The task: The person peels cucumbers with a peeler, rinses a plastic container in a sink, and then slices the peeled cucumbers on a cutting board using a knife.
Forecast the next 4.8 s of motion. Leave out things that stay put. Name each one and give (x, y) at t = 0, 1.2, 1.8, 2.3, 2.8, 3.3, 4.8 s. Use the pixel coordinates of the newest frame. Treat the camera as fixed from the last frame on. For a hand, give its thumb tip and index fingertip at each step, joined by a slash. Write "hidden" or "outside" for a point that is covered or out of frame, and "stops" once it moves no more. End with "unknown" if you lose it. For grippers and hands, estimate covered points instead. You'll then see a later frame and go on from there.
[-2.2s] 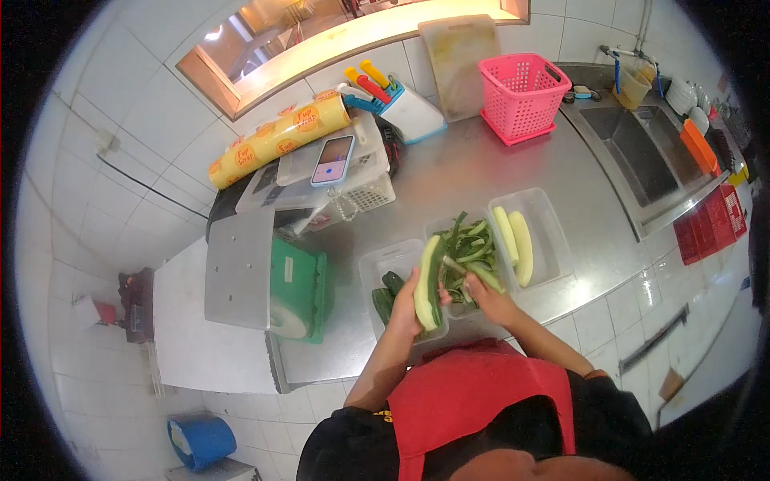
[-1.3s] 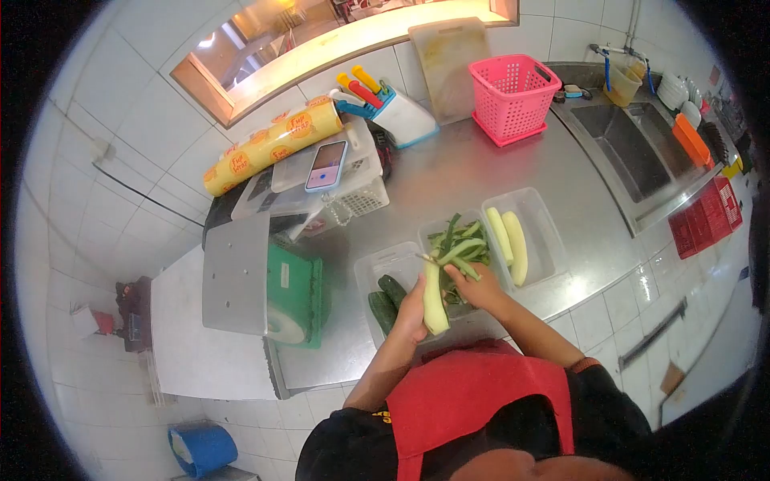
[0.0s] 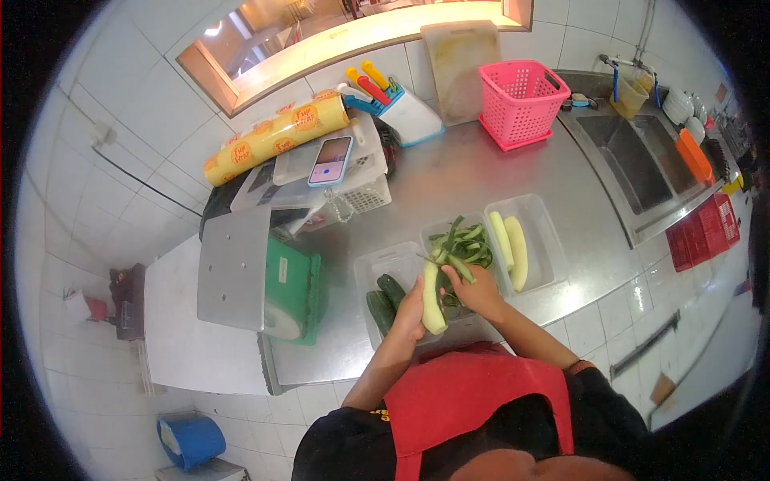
peeled cucumber: (432, 297) (420, 281) (439, 293) (418, 279) (436, 294) (411, 281) (422, 286)
blue and white handled peeler: (448, 266) (447, 298) (464, 247) (454, 313) (450, 258) (451, 303) (457, 287)
left hand: (420, 273)/(439, 277) (398, 264)/(421, 269) (423, 276)/(445, 283) (398, 262)/(426, 268) (420, 273)/(446, 284) (388, 264)/(420, 264) (405, 271)/(428, 273)
right hand: (448, 267)/(451, 264) (445, 301)/(447, 292) (468, 243)/(468, 251) (457, 316)/(452, 304) (451, 259)/(453, 254) (457, 304)/(453, 297) (447, 296)/(451, 291)

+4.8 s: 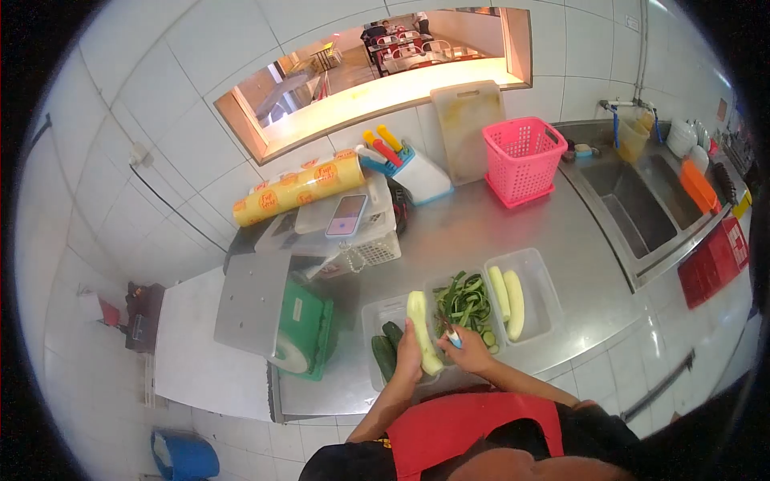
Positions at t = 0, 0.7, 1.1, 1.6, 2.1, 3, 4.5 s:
peeled cucumber: (422, 333) (455, 338) (529, 282) (536, 287) stops
cucumber: (395, 335) (395, 335) (403, 351) (408, 347) (397, 339) (422, 309) (419, 318)
blue and white handled peeler: (451, 333) (482, 335) (540, 292) (528, 313) (511, 339) (458, 345) (445, 319)
left hand: (405, 317)/(426, 320) (443, 330)/(457, 325) (401, 338)/(389, 337) (418, 346)/(402, 325) (398, 317)/(402, 326) (400, 293)/(427, 297) (400, 299)/(425, 302)
right hand: (441, 340)/(446, 336) (473, 354)/(469, 333) (526, 305)/(536, 292) (527, 315)/(534, 306) (506, 343)/(514, 339) (459, 351)/(463, 342) (450, 322)/(451, 328)

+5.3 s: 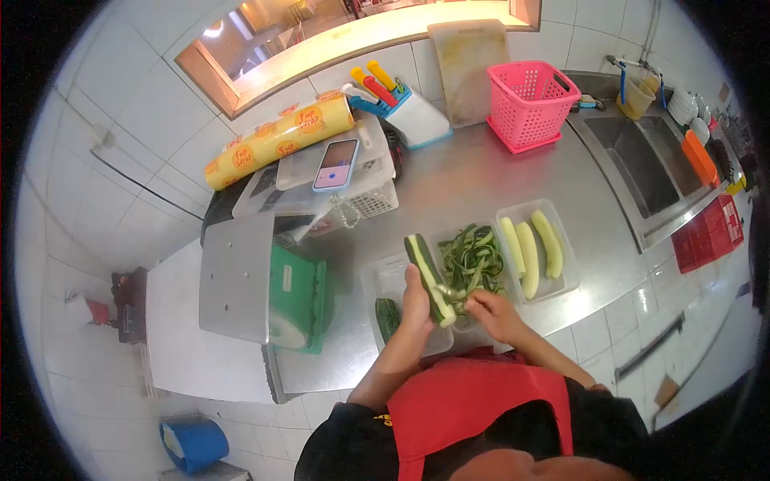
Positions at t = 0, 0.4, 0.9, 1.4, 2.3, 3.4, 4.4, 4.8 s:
cucumber: (430, 280) (426, 283) (443, 295) (414, 279) (443, 317) (369, 296) (429, 287) (453, 304)
blue and white handled peeler: (463, 297) (455, 298) (459, 254) (455, 314) (470, 251) (432, 234) (452, 286) (468, 256)
left hand: (409, 263)/(433, 266) (405, 264)/(424, 266) (428, 274)/(447, 281) (392, 262)/(421, 265) (436, 290)/(453, 309) (347, 280)/(372, 283) (407, 267)/(425, 267) (444, 276)/(460, 285)
right hand: (471, 292)/(472, 291) (457, 304)/(460, 303) (460, 257)/(466, 254) (460, 313)/(462, 312) (470, 251)/(473, 256) (437, 245)/(443, 235) (457, 292)/(458, 286) (469, 254)/(471, 256)

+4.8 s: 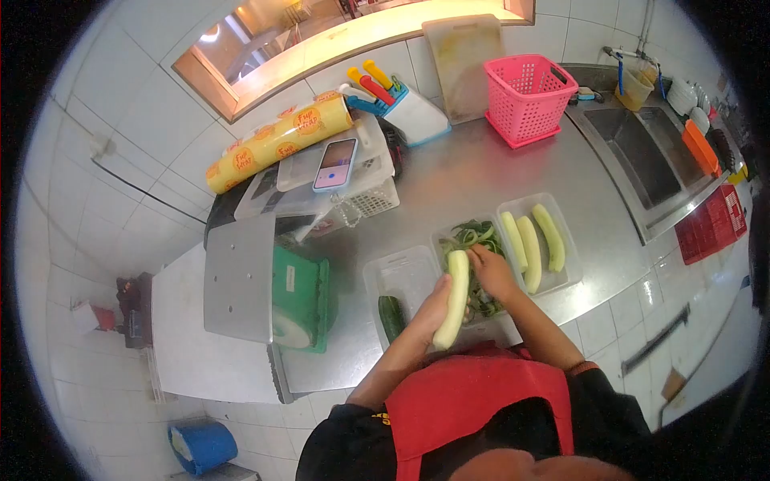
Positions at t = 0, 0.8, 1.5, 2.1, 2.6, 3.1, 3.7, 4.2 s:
cucumber: (455, 299) (414, 279) (469, 312) (407, 281) (426, 288) (440, 300) (429, 292) (424, 283)
blue and white handled peeler: (469, 251) (449, 297) (462, 252) (448, 311) (441, 282) (454, 259) (454, 300) (459, 304)
left hand: (445, 272)/(462, 281) (392, 261)/(413, 262) (465, 284)/(482, 293) (376, 264)/(403, 262) (403, 263)/(430, 269) (428, 269)/(450, 280) (410, 265)/(437, 272) (406, 258)/(432, 260)
right hand: (470, 249)/(472, 252) (454, 301)/(456, 300) (468, 255)/(465, 262) (450, 316)/(453, 311) (447, 285)/(447, 282) (457, 260)/(457, 263) (456, 305)/(461, 302) (464, 308)/(466, 306)

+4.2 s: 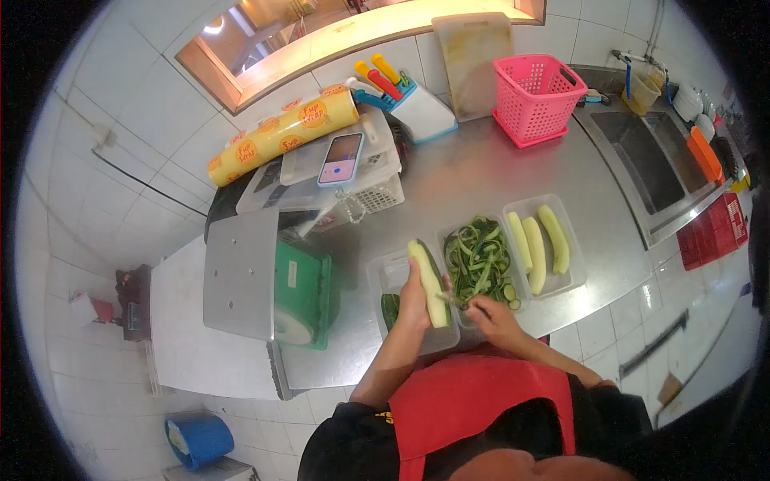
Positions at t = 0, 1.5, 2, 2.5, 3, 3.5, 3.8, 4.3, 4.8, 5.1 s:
cucumber: (430, 283) (426, 280) (424, 283) (434, 285) (466, 305) (425, 282) (441, 289) (431, 280) stops
blue and white handled peeler: (464, 304) (466, 315) (461, 308) (453, 284) (478, 251) (464, 317) (469, 293) (474, 306) (472, 311) (467, 316)
left hand: (412, 257)/(438, 259) (404, 253)/(432, 251) (399, 257)/(427, 258) (408, 256)/(432, 260) (455, 268)/(480, 278) (399, 255)/(427, 255) (420, 256)/(448, 259) (408, 255)/(436, 255) (415, 256)/(441, 259) (410, 260)/(431, 261)
right hand: (470, 308)/(471, 307) (467, 318)/(468, 314) (462, 312)/(470, 308) (457, 288)/(457, 282) (486, 255)/(481, 264) (467, 322)/(471, 314) (473, 296)/(473, 294) (479, 306)/(477, 313) (474, 317)/(476, 307) (468, 322)/(475, 306)

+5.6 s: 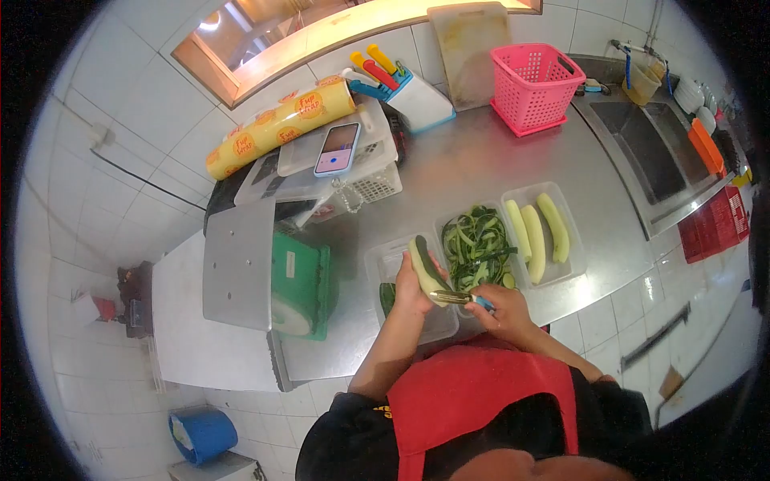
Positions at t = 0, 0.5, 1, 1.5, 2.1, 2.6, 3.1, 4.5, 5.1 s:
cucumber: (428, 271) (436, 278) (446, 288) (430, 280) (434, 279) (436, 279) (439, 284) (443, 287) (431, 269)
blue and white handled peeler: (467, 298) (458, 285) (457, 256) (468, 276) (483, 270) (464, 301) (467, 277) (453, 255) (465, 309)
left hand: (404, 247)/(426, 246) (414, 249)/(438, 252) (430, 254)/(453, 262) (408, 254)/(434, 253) (418, 255)/(442, 256) (417, 253)/(442, 255) (421, 254)/(448, 258) (425, 258)/(446, 265) (407, 245)/(437, 247)
right hand: (469, 304)/(473, 294) (460, 291)/(465, 284) (460, 261)/(460, 259) (469, 270)/(470, 275) (481, 262)/(480, 285) (466, 306)/(472, 301) (471, 276)/(473, 273) (456, 259)/(461, 258) (469, 311)/(472, 308)

